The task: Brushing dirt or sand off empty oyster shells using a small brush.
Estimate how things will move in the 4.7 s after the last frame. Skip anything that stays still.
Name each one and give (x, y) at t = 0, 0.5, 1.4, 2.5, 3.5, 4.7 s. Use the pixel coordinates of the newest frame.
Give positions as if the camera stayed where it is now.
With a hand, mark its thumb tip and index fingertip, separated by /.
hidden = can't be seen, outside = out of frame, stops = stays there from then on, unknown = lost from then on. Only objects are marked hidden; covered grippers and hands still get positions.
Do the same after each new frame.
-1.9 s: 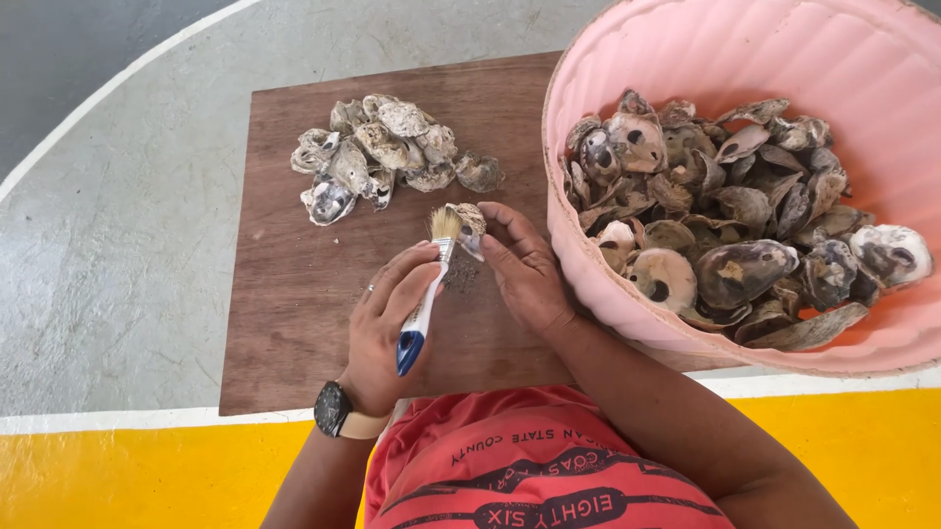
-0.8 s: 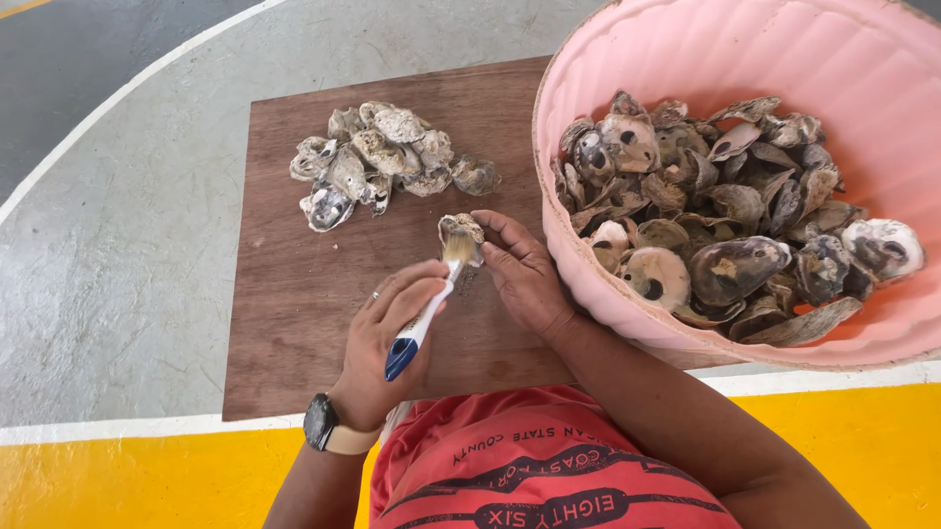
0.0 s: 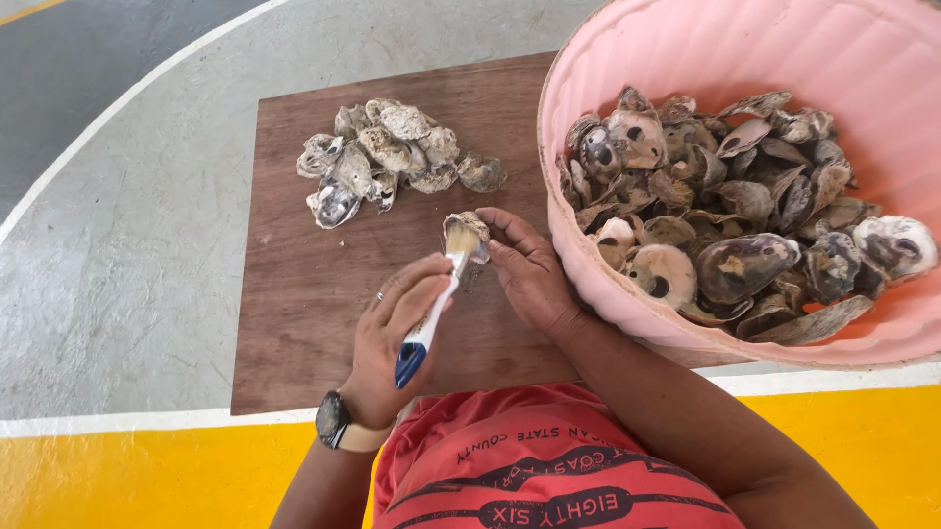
rough cream oyster shell: (468, 235) (462, 240) (466, 238) (465, 237) (465, 239) (491, 224)
right hand: (490, 247)/(478, 215) (488, 249)/(475, 220) (489, 250)/(476, 220) (491, 248)/(474, 219) (490, 248)/(477, 219) (511, 224)/(478, 218)

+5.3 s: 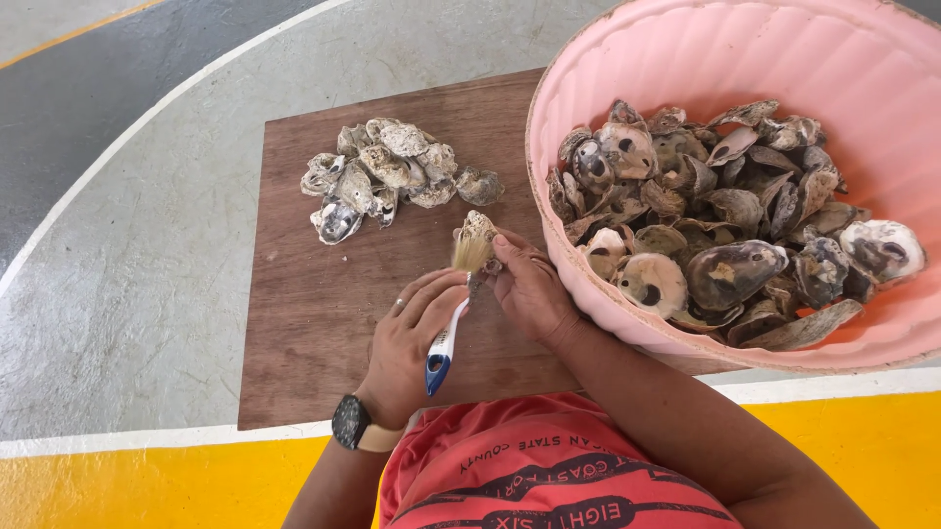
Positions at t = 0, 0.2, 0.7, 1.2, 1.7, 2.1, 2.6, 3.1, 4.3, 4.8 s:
small paintbrush with white and blue handle: (454, 314) (444, 326) (450, 326) (457, 335) (433, 316) (434, 322) (420, 313) (434, 325) (419, 319) (432, 330)
left hand: (461, 318)/(467, 290) (455, 313)/(457, 290) (457, 310)/(454, 288) (467, 315)/(462, 296) (441, 302)/(440, 283) (436, 314)/(441, 292) (440, 307)/(440, 287) (446, 313)/(454, 290) (430, 314)/(430, 290) (433, 314)/(438, 291)
right hand: (500, 238)/(473, 227) (503, 236)/(483, 228) (502, 236)/(482, 228) (498, 236)/(482, 230) (493, 239)/(476, 217) (493, 242)/(477, 219) (485, 251)/(476, 234) (494, 241)/(478, 230) stops

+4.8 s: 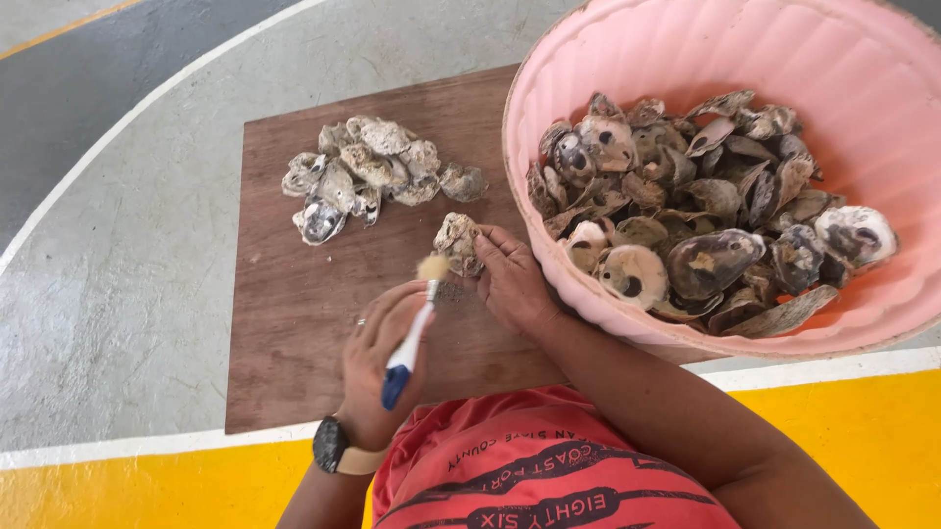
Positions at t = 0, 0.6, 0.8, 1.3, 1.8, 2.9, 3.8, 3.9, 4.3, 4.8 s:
small paintbrush with white and blue handle: (415, 332) (426, 325) (407, 336) (404, 338) (420, 338) (410, 335) (445, 353) (442, 347) (399, 362) (362, 378)
rough cream oyster shell: (459, 242) (453, 253) (453, 251) (459, 256) (462, 261) (463, 259) (461, 251) (458, 240) (456, 244) (424, 184)
left hand: (416, 316)/(419, 293) (428, 323)/(432, 299) (426, 318)/(424, 299) (427, 321)/(421, 302) (435, 324)/(430, 306) (424, 314)/(420, 297) (446, 351)/(456, 316) (450, 346)/(457, 314) (423, 360)/(425, 332) (377, 354)/(366, 345)
right hand: (479, 243)/(460, 236) (473, 252)/(456, 244) (475, 252)/(460, 244) (466, 259)/(459, 247) (469, 263)/(458, 246) (473, 255)/(463, 245) (476, 239)/(450, 235) (477, 236)/(453, 234) (473, 245)/(455, 238) (426, 186)/(422, 183)

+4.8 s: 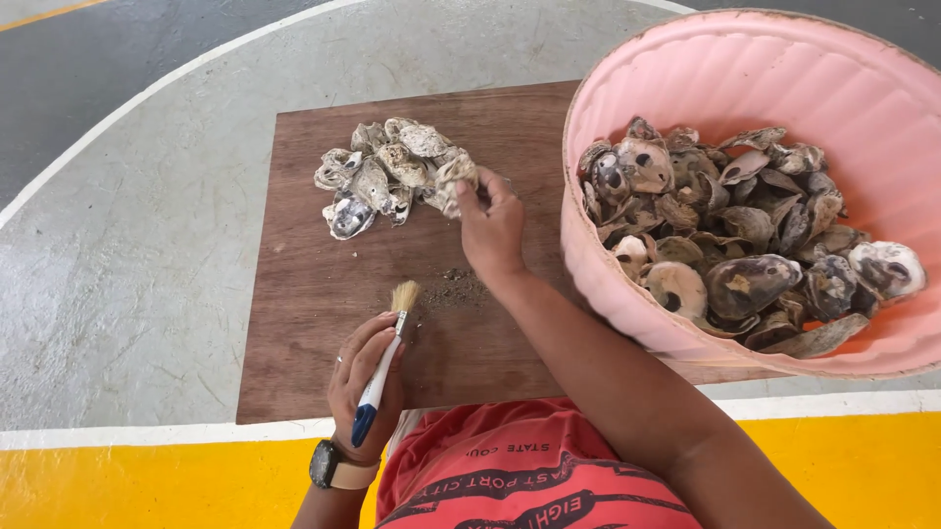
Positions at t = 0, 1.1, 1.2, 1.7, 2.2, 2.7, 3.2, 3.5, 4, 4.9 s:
small paintbrush with white and blue handle: (384, 363) (388, 361) (388, 361) (393, 359) (395, 358) (393, 362) (397, 364) (396, 355) (388, 367) (440, 329)
small oyster shell with white and purple interior: hidden hidden hidden hidden hidden (746, 180) (698, 169) (688, 127) (480, 246) (471, 262)
left hand: (399, 341)/(391, 330) (411, 343)/(401, 333) (408, 340)/(398, 332) (411, 341)/(402, 330) (412, 343)/(404, 331) (411, 343)/(404, 331) (415, 345)/(408, 334) (415, 338)/(408, 325) (406, 337)/(394, 325) (449, 321)/(448, 297)
right hand: (455, 182)/(450, 179) (680, 209)/(669, 174) (675, 210)/(648, 198) (712, 207)/(686, 185) (699, 208)/(708, 177) (730, 228)/(723, 201) (711, 186)/(693, 170) (753, 117)/(709, 78) (504, 253)/(485, 230) (493, 253)/(477, 248)

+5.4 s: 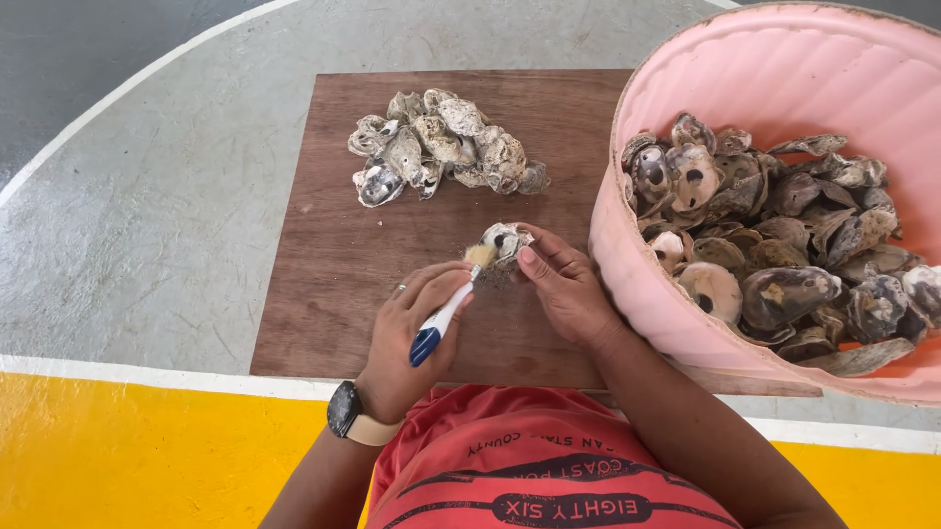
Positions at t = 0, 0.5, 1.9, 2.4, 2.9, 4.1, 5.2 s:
small paintbrush with white and blue handle: (450, 306) (467, 316) (490, 310) (482, 324) (504, 330) (465, 328) (483, 328)
left hand: (468, 300)/(472, 278) (478, 306)/(485, 282) (484, 322)/(503, 291) (486, 326)/(495, 292) (498, 330)/(514, 296) (471, 327)/(481, 297) (497, 326)/(502, 298)
right hand: (526, 254)/(511, 230) (536, 247)/(513, 225) (540, 247)/(510, 222) (542, 246)/(514, 219) (543, 246)/(514, 222) (542, 236)/(521, 229) (550, 236)/(512, 223)

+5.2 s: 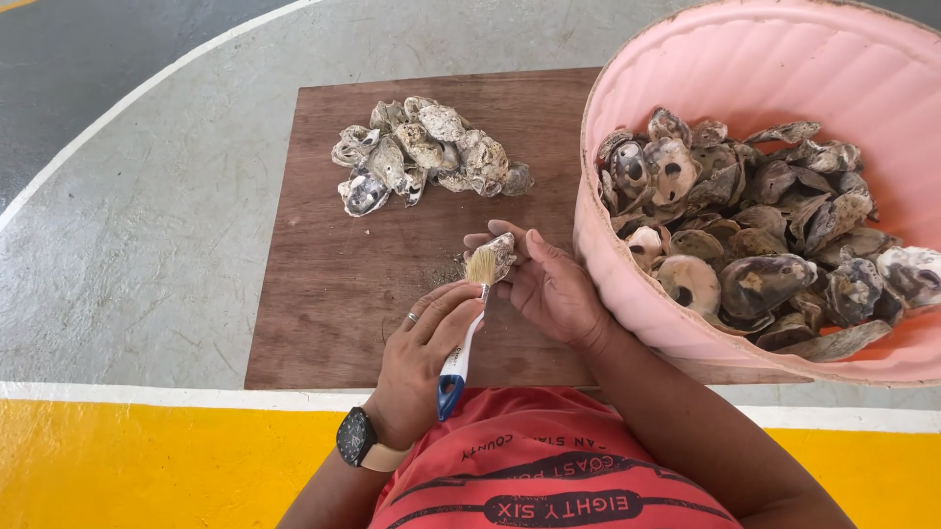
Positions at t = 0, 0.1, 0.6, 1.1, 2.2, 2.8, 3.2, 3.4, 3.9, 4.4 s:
small paintbrush with white and blue handle: (465, 332) (467, 332) (463, 326) (448, 319) (464, 333) (449, 333) (455, 328) (482, 336) (455, 310) (450, 346)
left hand: (479, 329)/(481, 302) (475, 329)/(480, 300) (473, 329)/(480, 301) (456, 322)/(464, 293) (475, 331)/(479, 306) (455, 327)/(464, 291) (462, 316)/(468, 286) (491, 330)/(496, 302) (460, 313)/(471, 281) (460, 330)/(464, 304)
right hand: (530, 235)/(492, 225) (528, 240)/(493, 225) (524, 250)/(494, 235) (527, 252)/(497, 237) (536, 252)/(503, 241) (530, 253)/(501, 243) (530, 253)/(503, 241) (530, 254)/(504, 241) (529, 251)/(501, 240) (536, 243)/(503, 232)

